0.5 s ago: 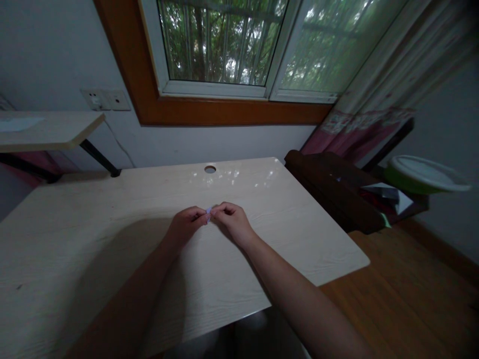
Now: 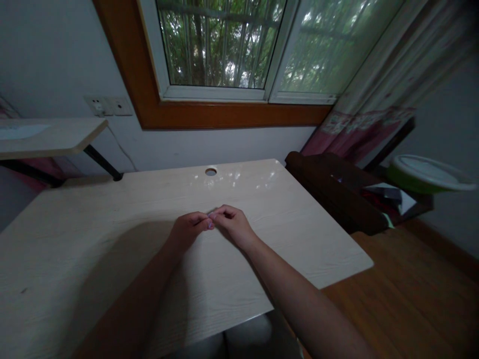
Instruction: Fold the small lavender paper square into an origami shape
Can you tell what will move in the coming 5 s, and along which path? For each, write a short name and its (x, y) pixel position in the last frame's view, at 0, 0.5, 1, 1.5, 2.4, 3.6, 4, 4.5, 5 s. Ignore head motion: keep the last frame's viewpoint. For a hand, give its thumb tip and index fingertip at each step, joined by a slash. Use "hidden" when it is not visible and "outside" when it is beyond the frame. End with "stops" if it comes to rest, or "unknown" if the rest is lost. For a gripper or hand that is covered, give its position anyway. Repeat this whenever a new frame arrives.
small folded lavender paper: (210, 218) (211, 219) (209, 216) (207, 207) (206, 201) (206, 197) stops
left hand: (211, 221)/(212, 225) (212, 223)/(212, 228) (210, 222)/(210, 228) (210, 210)/(209, 214) (207, 207)/(208, 212) (205, 207)/(205, 211) (206, 208)/(206, 213) (207, 210)/(206, 213) (205, 205)/(204, 210)
right hand: (212, 216)/(212, 218) (212, 215)/(212, 217) (210, 216)/(210, 219) (209, 204)/(208, 208) (208, 200)/(208, 203) (212, 196)/(208, 190) (209, 201)/(206, 192) (211, 197)/(210, 196) (213, 197)/(211, 194)

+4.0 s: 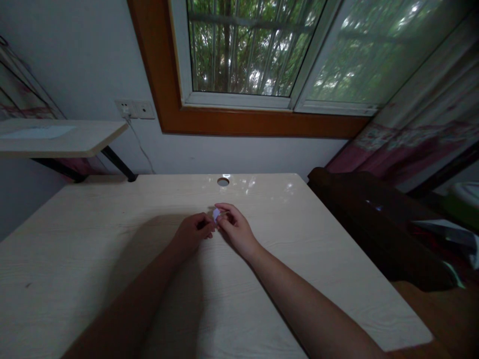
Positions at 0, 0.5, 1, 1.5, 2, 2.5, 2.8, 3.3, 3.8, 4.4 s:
left hand: (214, 225)/(213, 230) (214, 227)/(213, 231) (213, 222)/(212, 227) (214, 226)/(213, 224) (213, 223)/(217, 220) (212, 223)/(216, 220) (212, 222)/(213, 221) (211, 219)/(211, 221) (210, 218)/(209, 218) (211, 218)/(205, 211)
right hand: (218, 217)/(216, 207) (220, 214)/(220, 211) (222, 214)/(221, 209) (222, 216)/(219, 211) (222, 217)/(217, 214) (220, 218)/(217, 215) (218, 221)/(216, 217) stops

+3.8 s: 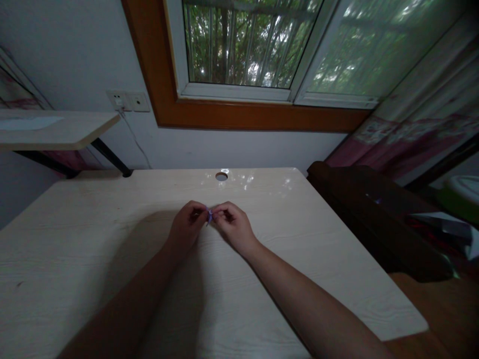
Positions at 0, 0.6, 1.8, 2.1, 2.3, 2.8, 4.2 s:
left hand: (207, 213)/(206, 212) (208, 212)/(202, 205) (210, 215)/(212, 215) stops

